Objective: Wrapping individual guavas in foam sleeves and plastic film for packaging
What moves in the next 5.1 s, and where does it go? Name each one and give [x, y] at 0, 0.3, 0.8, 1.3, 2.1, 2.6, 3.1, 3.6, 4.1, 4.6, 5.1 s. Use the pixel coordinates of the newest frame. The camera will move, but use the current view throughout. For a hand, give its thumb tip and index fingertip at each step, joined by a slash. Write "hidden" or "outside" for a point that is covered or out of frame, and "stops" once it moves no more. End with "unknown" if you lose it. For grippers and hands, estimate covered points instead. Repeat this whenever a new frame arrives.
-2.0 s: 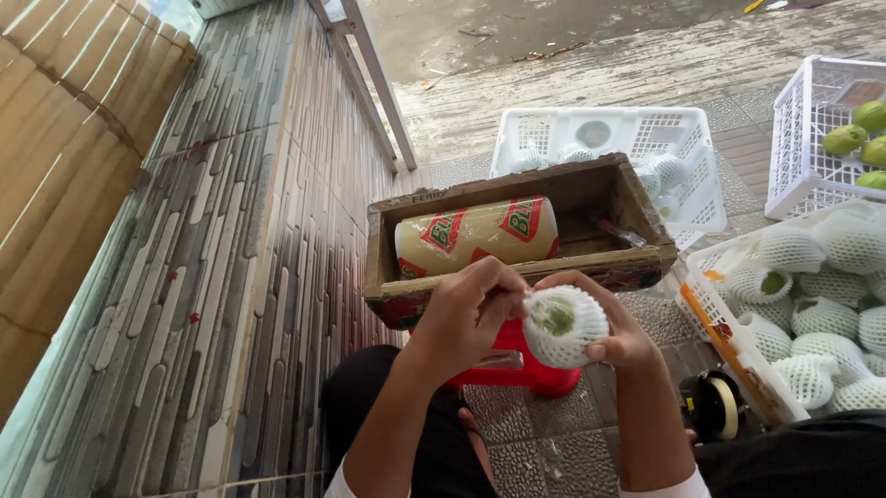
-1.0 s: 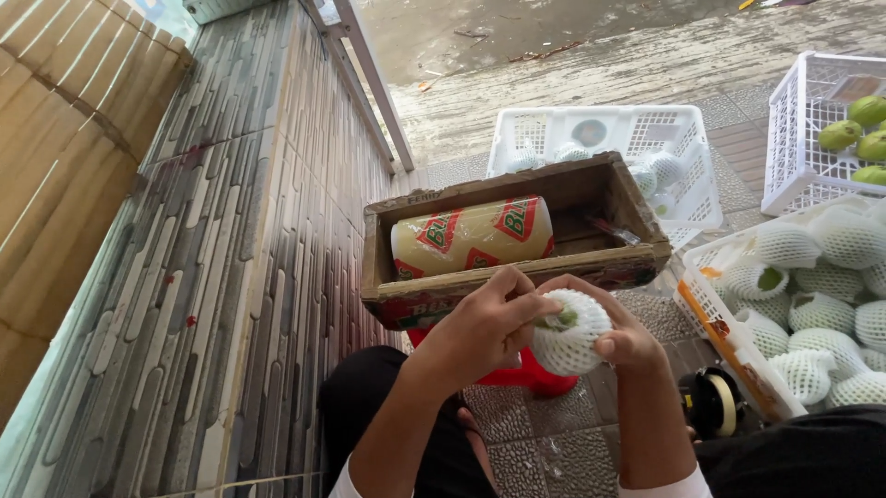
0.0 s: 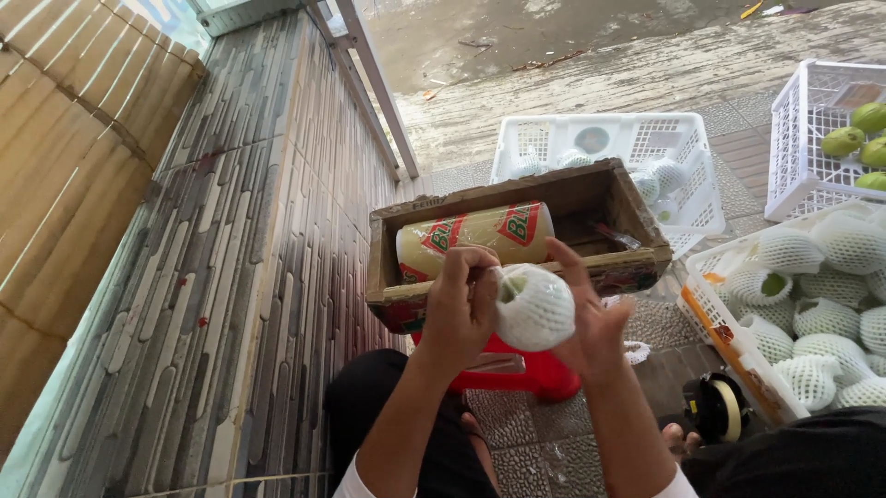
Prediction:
guava in white foam net and plastic film: [533, 307] [515, 300] [493, 301] [509, 305] [554, 275] [583, 308] [553, 309] [561, 306] [546, 304] [559, 303] [555, 304]
left hand: [490, 270]/[491, 264] [476, 265]/[481, 261] [473, 266]/[479, 265] [485, 278]/[491, 279] [523, 289]/[530, 268] [561, 328]/[578, 271] [548, 339]/[548, 275] [564, 335]/[554, 267] [546, 331]/[538, 268] [565, 331]/[550, 264] [558, 332]/[547, 270]
right hand: [628, 321]/[547, 243] [506, 348]/[525, 268] [537, 331]/[530, 279] [574, 293]/[554, 274] [549, 313]/[549, 262] [576, 362]/[626, 257] [760, 443]/[744, 439] [758, 445]/[736, 453] [769, 412]/[738, 435] [740, 471]/[747, 489] [726, 488]/outside

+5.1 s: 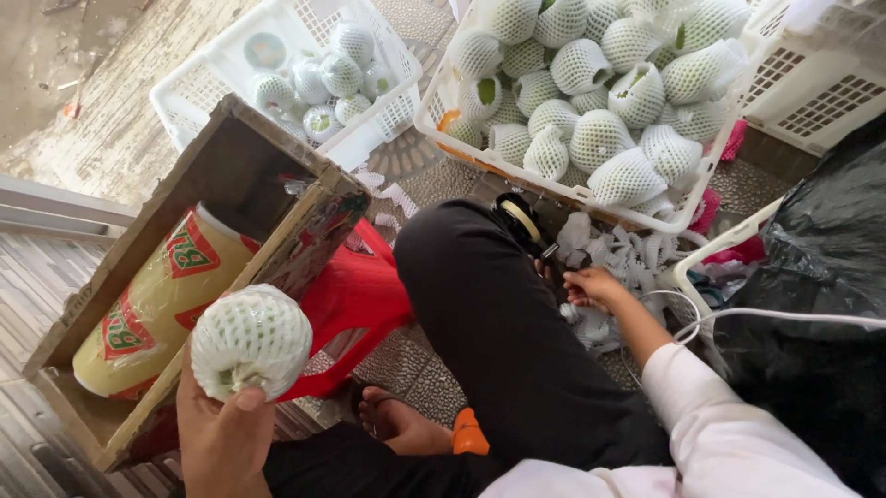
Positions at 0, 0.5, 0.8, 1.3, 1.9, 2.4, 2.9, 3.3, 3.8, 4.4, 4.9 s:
guava in white foam net and plastic film: [251, 343] [251, 343] [253, 341] [255, 339] [262, 338] [262, 337] [266, 336] [272, 337] [274, 338] [283, 339] [351, 323]
strip of clear adhesive tape: hidden hidden hidden hidden hidden hidden hidden hidden [551, 264] [498, 300] [385, 376]
left hand: [258, 384]/[225, 306] [257, 380]/[222, 306] [261, 378]/[226, 301] [262, 378]/[227, 301] [268, 375]/[235, 295] [266, 373]/[234, 297] [274, 371]/[241, 299] [277, 371]/[245, 300] [280, 373]/[250, 298] [296, 378]/[258, 301] [384, 347]/[338, 283]
right hand: [563, 272]/[564, 286] [569, 248]/[565, 244] [559, 256]/[559, 249] [568, 256]/[562, 258] [554, 260]/[552, 262] [575, 267]/[574, 272] [584, 267]/[591, 267] [556, 255]/[569, 261] [552, 262]/[552, 273] [564, 279]/[581, 284] [385, 371]/[418, 364]

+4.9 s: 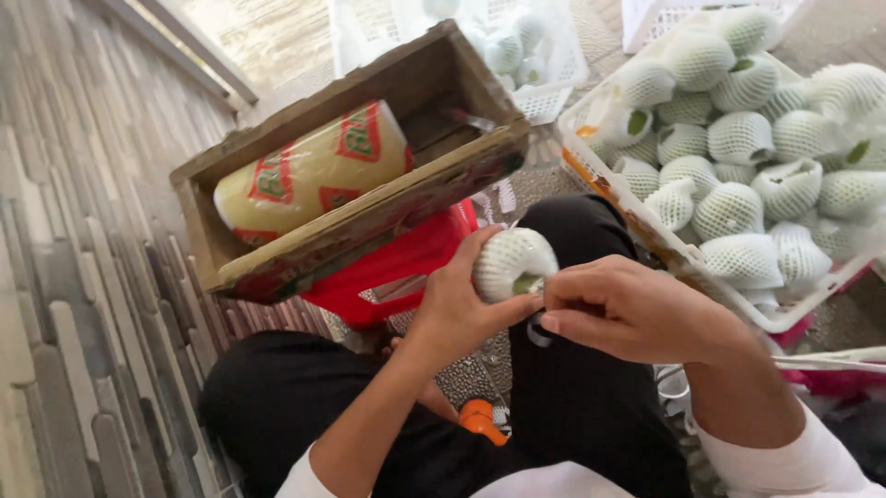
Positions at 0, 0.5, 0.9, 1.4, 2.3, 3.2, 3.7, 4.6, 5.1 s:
guava in white foam net and plastic film: [515, 267] [506, 274] [505, 272] [498, 272] [486, 266] [501, 287] [501, 301] [539, 111] hidden
strip of clear adhesive tape: [537, 328] [543, 312] [546, 301] [550, 290] [548, 290] hidden hidden hidden hidden
left hand: [537, 302]/[502, 229] [528, 338]/[485, 228] [505, 272]/[477, 228] [489, 266]/[477, 229] [476, 266]/[470, 215] [456, 285]/[490, 233] [496, 365]/[481, 286] [490, 307]/[476, 238] [467, 301]/[462, 242]
right hand: [543, 323]/[574, 330] [527, 289]/[547, 306] [534, 292]/[543, 304] [592, 293]/[581, 288] [572, 293]/[563, 305] [540, 306]/[547, 322] [595, 335]/[505, 257] [540, 95]/[545, 104] [711, 152]/[726, 155]

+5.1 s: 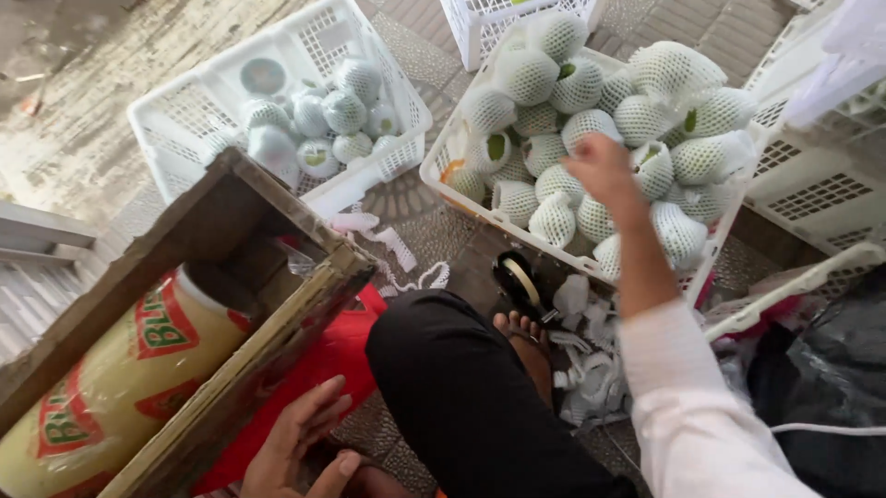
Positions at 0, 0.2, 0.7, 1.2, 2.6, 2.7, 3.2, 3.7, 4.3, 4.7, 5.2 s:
green guava in white foam net sleeve: [613, 256] [627, 248] [644, 251] [332, 398] [198, 448] [189, 473] [222, 446] [243, 395] [196, 439] [182, 440] [151, 453]
left hand: [353, 456]/[330, 383] [361, 437]/[349, 375] [360, 461]/[348, 400] outside/[241, 437] [159, 467]/[146, 437] outside/[108, 403] [115, 432]/[240, 386] [167, 423]/[208, 403] [118, 471]/[170, 457] [117, 495]/[160, 468] outside/[90, 384]
right hand: [563, 162]/[576, 161] [604, 263]/[647, 233] [618, 242]/[665, 226] [367, 350]/[336, 302] [232, 460]/[237, 428] [230, 453]/[240, 423] [278, 452]/[248, 420] [285, 423]/[256, 327] [263, 444]/[224, 360] [250, 411]/[245, 360] [224, 455]/[200, 410]

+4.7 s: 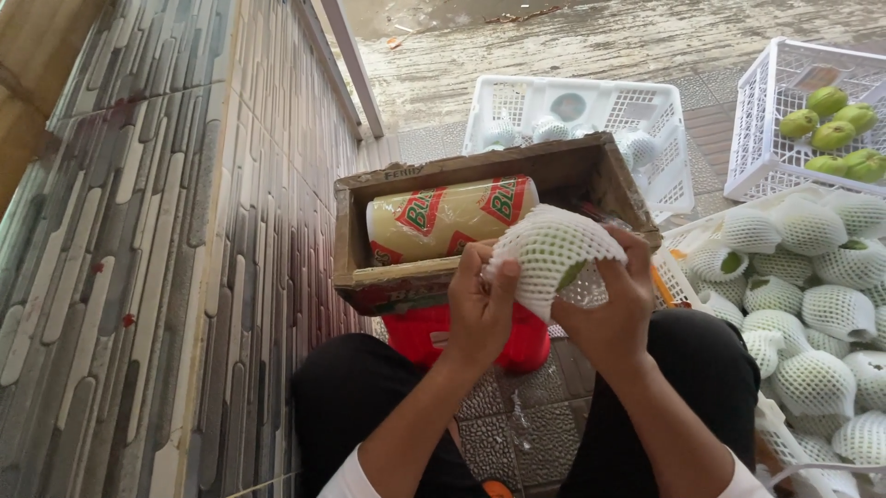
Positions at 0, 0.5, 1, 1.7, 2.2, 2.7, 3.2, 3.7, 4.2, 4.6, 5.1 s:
green guava in white foam net sleeve: [552, 259] [519, 254] [534, 276] [535, 266] [540, 245] [583, 178] [545, 151] [549, 153] [543, 197] [594, 150] [539, 176]
yellow roll of plastic film with red labels: [451, 219] [451, 219] [451, 219] [451, 219] [451, 219] [457, 216] [469, 225] [475, 221] [460, 220] stops
left hand: [509, 258]/[506, 268] [449, 233]/[483, 200] [480, 255]/[507, 241] [505, 264]/[483, 210] [538, 269]/[512, 212] [388, 221]/[370, 208] [399, 226]/[397, 201] [441, 187]/[440, 190] [407, 156]/[410, 161] [398, 149]/[404, 158] [416, 167]/[417, 174]
right hand: [548, 282]/[583, 248] [595, 279]/[595, 247] [515, 327]/[554, 234] [532, 312]/[569, 223] [546, 275]/[544, 216] [592, 166]/[582, 164] [543, 133]/[544, 136] [552, 139]/[547, 142] [557, 216]/[526, 163] [628, 132]/[597, 122] [586, 135]/[540, 148]

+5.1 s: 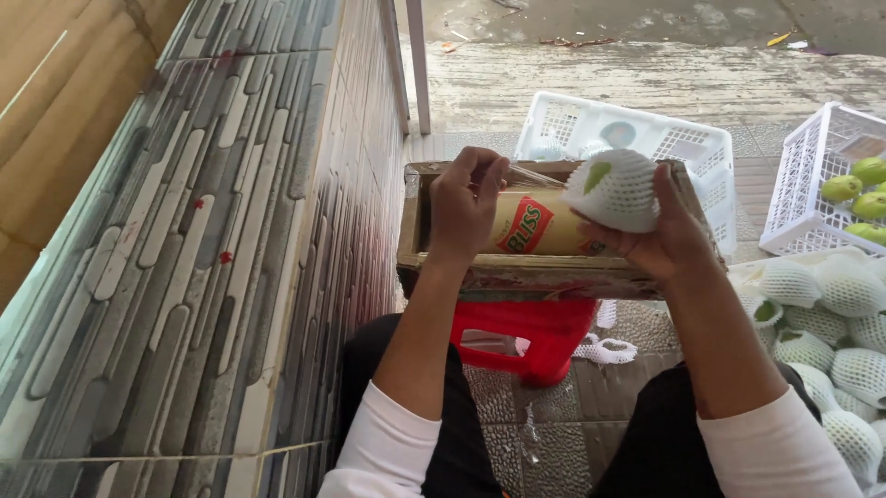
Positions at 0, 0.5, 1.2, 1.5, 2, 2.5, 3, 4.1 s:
green guava in white foam net sleeve: [613, 191] [629, 248] [623, 245] [646, 235] [633, 246] [654, 194] hidden [629, 236]
yellow roll of plastic film with red labels: [529, 223] [522, 227] stops
left hand: [504, 161]/[501, 168] [481, 147]/[484, 153] [479, 148]/[478, 155] [478, 147]/[480, 152] [480, 148]/[479, 154] [476, 150]/[476, 154] [467, 149]/[470, 154] [613, 205]/[592, 180]
right hand: [673, 158]/[618, 164] [612, 260]/[571, 207] [598, 263]/[579, 208] [631, 252]/[583, 197] [613, 261]/[567, 209] [626, 202]/[631, 167] [541, 208]/[579, 204] [592, 188]/[614, 180]

